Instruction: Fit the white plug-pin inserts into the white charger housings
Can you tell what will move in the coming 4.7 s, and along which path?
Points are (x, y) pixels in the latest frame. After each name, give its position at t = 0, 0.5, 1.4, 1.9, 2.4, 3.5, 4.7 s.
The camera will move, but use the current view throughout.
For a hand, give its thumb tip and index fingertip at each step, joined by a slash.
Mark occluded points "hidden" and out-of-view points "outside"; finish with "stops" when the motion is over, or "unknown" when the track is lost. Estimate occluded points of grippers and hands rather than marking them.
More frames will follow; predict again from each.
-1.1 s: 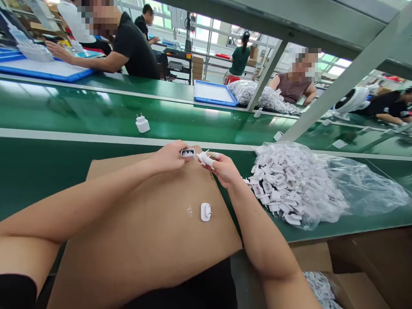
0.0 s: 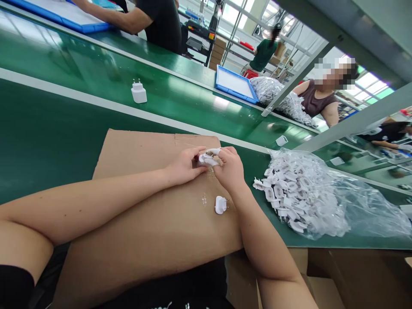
white charger housing: (202, 160) (203, 159) (208, 162) (209, 169) (202, 173) (248, 184) (250, 166)
white plug-pin insert: (205, 157) (206, 157) (212, 162) (215, 173) (204, 174) (242, 166) (264, 166)
left hand: (209, 167)/(211, 154) (207, 166)/(211, 153) (206, 166)/(204, 151) (204, 166)/(201, 160) (209, 165)/(209, 157) (204, 215)/(198, 183) (211, 185)/(225, 160)
right hand: (215, 162)/(207, 157) (217, 162)/(209, 157) (218, 165)/(208, 159) (216, 166)/(209, 155) (208, 170)/(212, 146) (214, 202)/(225, 174) (220, 180)/(219, 174)

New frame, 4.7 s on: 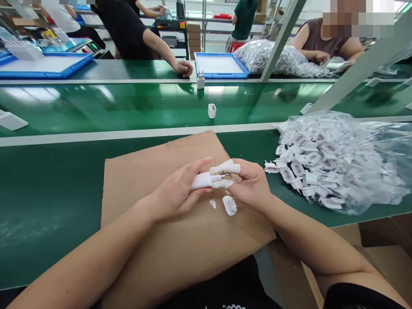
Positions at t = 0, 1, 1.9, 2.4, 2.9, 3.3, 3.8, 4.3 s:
white charger housing: (202, 181) (181, 123) (144, 108) stops
white charger housing: (212, 111) (212, 111) (209, 146) (207, 168) (197, 172) (190, 173) (181, 176) (179, 176)
white plug-pin insert: (215, 179) (180, 116) (140, 100) stops
white plug-pin insert: (230, 205) (230, 205) (215, 175) (224, 158) (224, 159) (207, 162) (191, 171) (186, 173)
left hand: (209, 188)/(215, 158) (183, 128)/(176, 119) (184, 124)/(186, 119) (217, 170)/(210, 164) (213, 178)/(210, 169) (212, 177)/(210, 168) (211, 176)/(208, 171) (211, 177)/(207, 171)
right hand: (217, 180)/(212, 175) (236, 194)/(224, 193) (212, 183)/(207, 176) (223, 162)/(221, 156) (224, 160)/(223, 142) (218, 162)/(217, 150) (210, 169)/(204, 157) (209, 168)/(203, 162)

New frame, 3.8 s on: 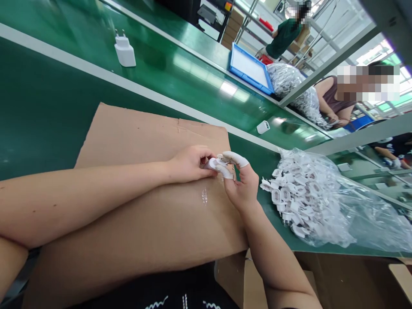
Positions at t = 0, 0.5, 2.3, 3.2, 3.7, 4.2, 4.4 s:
white charger housing: (212, 164) (206, 163) hidden hidden hidden outside outside
white charger housing: (263, 127) (263, 127) (263, 127) (234, 142) (204, 157) (209, 164) (208, 164)
white plug-pin insert: hidden hidden hidden (263, 138) (273, 153) (236, 163) (227, 160)
right hand: (223, 166)/(223, 152) (223, 165)/(221, 157) (237, 159)/(254, 148) (263, 141)/(258, 139) (283, 147)/(261, 146) (228, 169)/(233, 157) (230, 163)/(228, 155)

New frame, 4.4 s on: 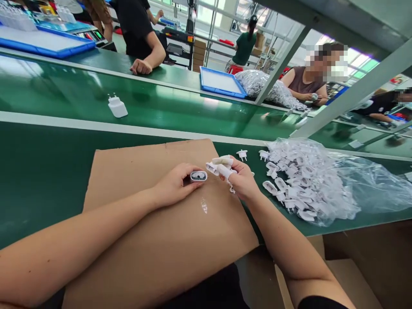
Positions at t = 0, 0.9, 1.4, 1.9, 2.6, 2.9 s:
white plug-pin insert: (212, 168) (209, 171) (207, 172) (197, 175) (201, 175) (202, 172)
right hand: (215, 170)/(213, 163) (210, 174)/(209, 167) (212, 175)/(210, 167) (208, 178)/(194, 169) (207, 179)/(195, 166) (239, 156)/(234, 145)

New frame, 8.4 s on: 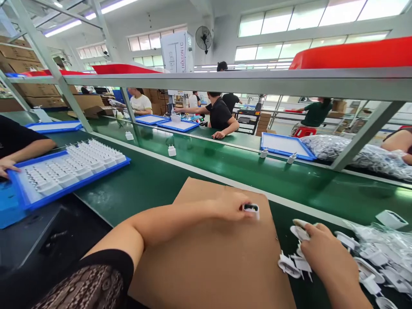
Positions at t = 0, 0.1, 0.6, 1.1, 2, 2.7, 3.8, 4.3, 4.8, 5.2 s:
white charger housing: (251, 210) (247, 220) (250, 219) (243, 215) (254, 215) hidden (241, 159) stops
white plug-pin insert: (299, 231) (294, 232) (257, 205) (234, 202) (267, 211) hidden (243, 154) stops
handful of white plug-pin inserts: hidden hidden hidden hidden hidden (262, 225) (242, 231) (283, 224) (297, 244) (293, 222)
left hand: (253, 217)/(248, 210) (251, 227)/(247, 219) (253, 230)/(253, 218) (253, 228)/(251, 224) (251, 217)/(249, 215) unknown
right hand: (310, 239)/(296, 225) (307, 239)/(296, 226) (277, 223)/(273, 210) (261, 226)/(251, 214) (260, 225)/(263, 205) (253, 218)/(254, 214) (234, 239)/(236, 227) (280, 238)/(271, 223) (310, 255)/(299, 244) (293, 232)/(291, 226)

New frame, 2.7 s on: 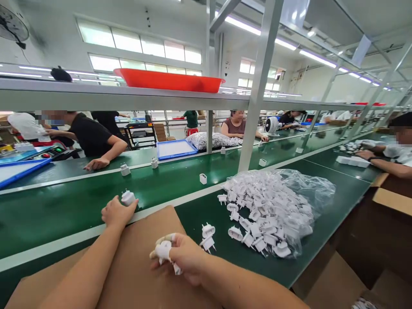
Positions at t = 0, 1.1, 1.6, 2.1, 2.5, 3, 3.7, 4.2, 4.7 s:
white charger housing: (203, 179) (203, 179) (203, 179) (203, 179) (203, 179) (203, 179) (140, 199) (132, 201) (135, 204)
handful of white plug-pin inserts: (165, 252) (152, 278) (185, 229) (202, 233) (194, 218) (182, 234) (175, 246) (168, 261) (169, 254)
right hand: (148, 259)/(157, 246) (144, 304)/(144, 283) (187, 245)/(175, 239) (211, 234)/(204, 231) (196, 227)/(194, 222) (187, 233)/(185, 231) (174, 251)/(169, 246) (173, 269)/(160, 266) (176, 258)/(161, 251)

